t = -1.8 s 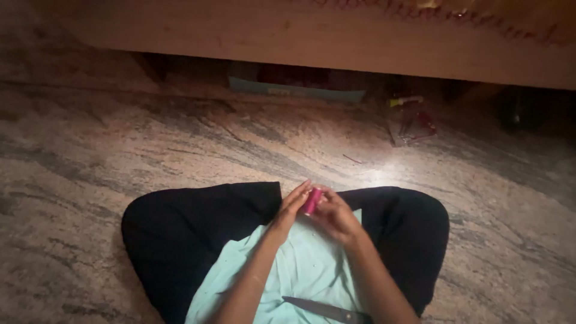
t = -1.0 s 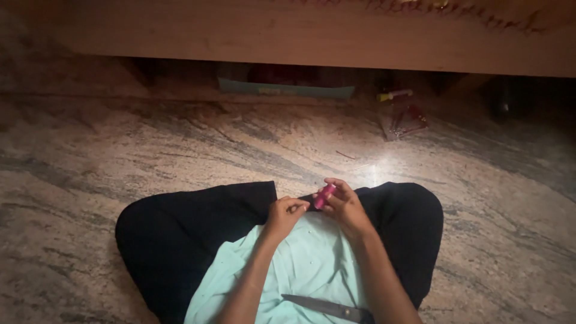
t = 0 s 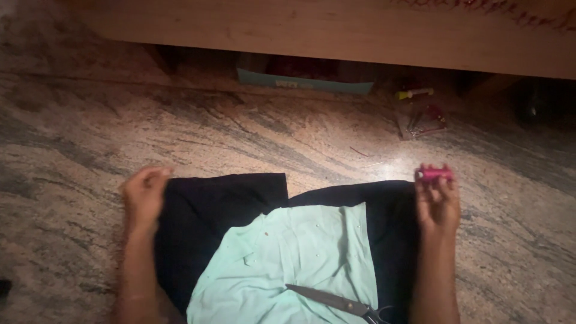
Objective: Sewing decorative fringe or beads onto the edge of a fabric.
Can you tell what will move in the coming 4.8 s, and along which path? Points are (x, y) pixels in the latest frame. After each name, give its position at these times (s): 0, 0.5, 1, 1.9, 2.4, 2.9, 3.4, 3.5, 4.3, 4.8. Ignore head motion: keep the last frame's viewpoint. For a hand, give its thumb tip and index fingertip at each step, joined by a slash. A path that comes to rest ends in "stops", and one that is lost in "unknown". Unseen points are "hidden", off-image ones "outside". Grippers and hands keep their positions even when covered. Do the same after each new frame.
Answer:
pink thread spool: (436, 174) (480, 198) (390, 177) (356, 187) (420, 202) (468, 237) (449, 259) (452, 251) (468, 243) (468, 243)
strand of pink thread: hidden (360, 201) (348, 198) (323, 194) (316, 195) (310, 200) (304, 201) (304, 201) (305, 203) (315, 197)
left hand: (167, 172)/(168, 171) (48, 229)/(45, 226) (246, 146)/(246, 138) (304, 200)/(303, 203) (229, 186)/(232, 186) (250, 186)/(251, 186) (282, 192)/(281, 196) (282, 191)/(280, 193) (300, 201)/(299, 199) (312, 200)/(309, 189)
right hand: (440, 178)/(446, 167) (488, 201)/(495, 192) (400, 174)/(406, 159) (369, 183)/(370, 171) (428, 198)/(433, 185) (476, 228)/(479, 215) (447, 268)/(439, 257) (441, 264)/(444, 252) (317, 194)/(309, 194) (313, 204)/(307, 195)

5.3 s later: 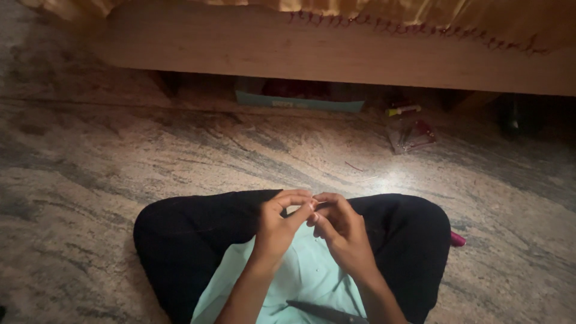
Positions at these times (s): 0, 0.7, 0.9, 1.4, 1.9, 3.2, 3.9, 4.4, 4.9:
strand of pink thread: (314, 207) (309, 206) (309, 206) (306, 206) (302, 186) (343, 186) (360, 187) (329, 163) (285, 154)
left hand: (312, 207)/(315, 205) (302, 200)/(305, 196) (301, 195)/(305, 196) (263, 175)/(265, 173) (233, 146)/(235, 146) (291, 159)/(300, 147) (338, 172)/(337, 176) (246, 112)/(248, 113) (150, 89)/(150, 90)
right hand: (314, 215)/(316, 201) (317, 215)/(310, 212) (316, 217)/(309, 215) (334, 232)/(327, 231) (357, 218)/(352, 217) (382, 204)/(377, 209) (382, 206)/(376, 209) (409, 213)/(402, 216) (426, 223)/(419, 225)

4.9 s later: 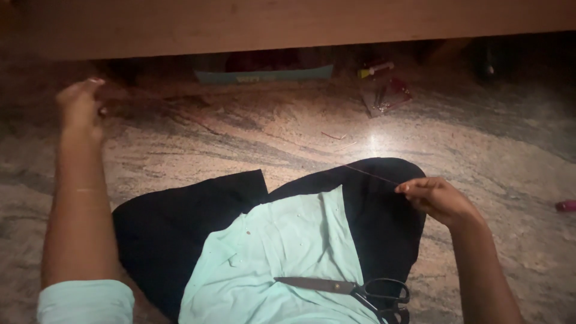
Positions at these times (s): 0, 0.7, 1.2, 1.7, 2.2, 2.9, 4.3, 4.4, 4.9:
strand of pink thread: (256, 135) (237, 146) (315, 187) (315, 201) (367, 197) (354, 170) (353, 155) (353, 159) (381, 195)
left hand: (99, 81)/(100, 82) (22, 94)/(30, 94) (196, 122)/(200, 105) (302, 148)/(306, 147) (365, 200)/(367, 183) (326, 163)/(329, 165) (292, 141)/(297, 140) (289, 145)/(294, 144) (328, 206)/(328, 209)
right hand: (406, 188)/(400, 191) (406, 190)/(400, 193) (375, 195)/(369, 199) (368, 197)/(363, 200) (366, 197)/(362, 201) (382, 180)/(377, 187) (414, 159)/(407, 162) (415, 163)/(408, 164) (437, 189)/(432, 192)

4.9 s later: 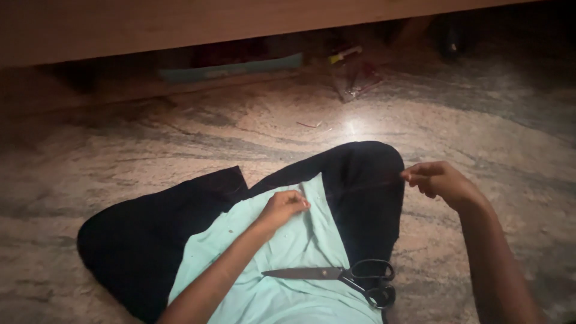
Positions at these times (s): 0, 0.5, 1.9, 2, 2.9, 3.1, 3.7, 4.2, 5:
strand of pink thread: (356, 186) (352, 193) (341, 196) (341, 196) (342, 193) (334, 192) (334, 194) (365, 189) (352, 177)
left hand: (305, 203)/(306, 205) (304, 207)/(303, 209) (290, 203)/(292, 206) (290, 203)/(292, 206) (291, 201)/(293, 204) (291, 201)/(293, 203) (292, 203)/(293, 205) (358, 193)/(361, 182) (344, 177)/(346, 176)
right hand: (408, 175)/(403, 178) (416, 178)/(417, 169) (417, 193)/(417, 189) (419, 194)/(418, 188) (412, 194)/(409, 188) (383, 192)/(383, 185) (378, 192)/(382, 190) (371, 192)/(374, 187) (362, 185)/(360, 180)

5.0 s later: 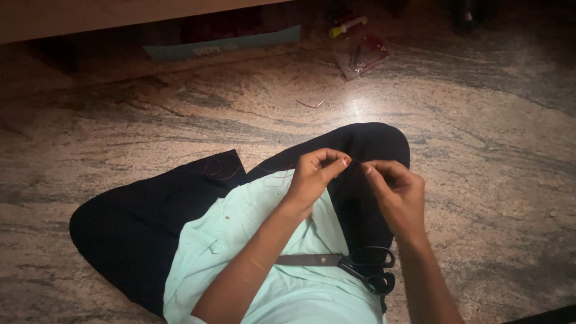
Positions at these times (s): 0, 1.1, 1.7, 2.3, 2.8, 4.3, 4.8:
strand of pink thread: (356, 162) (367, 166) (370, 167) (370, 166) (369, 163) (353, 160) (339, 166)
left hand: (347, 162)/(350, 160) (361, 171)/(363, 162) (361, 172)/(365, 165) (362, 174)/(365, 165) (361, 178)/(361, 165) (348, 163)/(350, 157) (335, 156)/(340, 153)
right hand: (367, 170)/(364, 165) (373, 166)/(364, 168) (376, 166)/(367, 169) (377, 166)/(369, 170) (375, 165)/(365, 165) (367, 167)/(353, 161) (348, 177)/(338, 174)

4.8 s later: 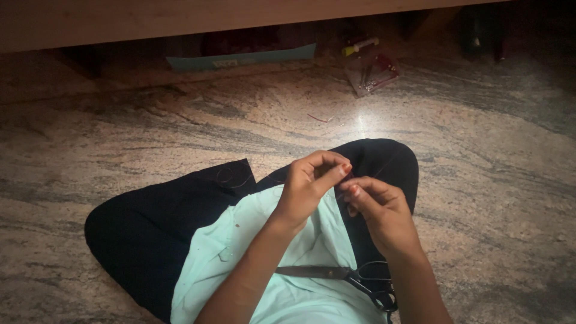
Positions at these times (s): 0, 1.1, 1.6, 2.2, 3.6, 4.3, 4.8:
strand of pink thread: (347, 178) (322, 172) (301, 177) (272, 177) (249, 198) (257, 200) (312, 179)
left hand: (343, 169)/(347, 166) (305, 147)/(308, 146) (236, 149)/(237, 145) (124, 163)/(125, 156) (99, 204)/(81, 190) (368, 200)/(365, 197) (255, 173)/(257, 175)
right hand: (354, 190)/(344, 187) (340, 189)/(330, 189) (360, 207)/(351, 208) (405, 196)/(399, 196) (403, 185)/(400, 180) (373, 200)/(370, 199) (387, 196)/(382, 197)

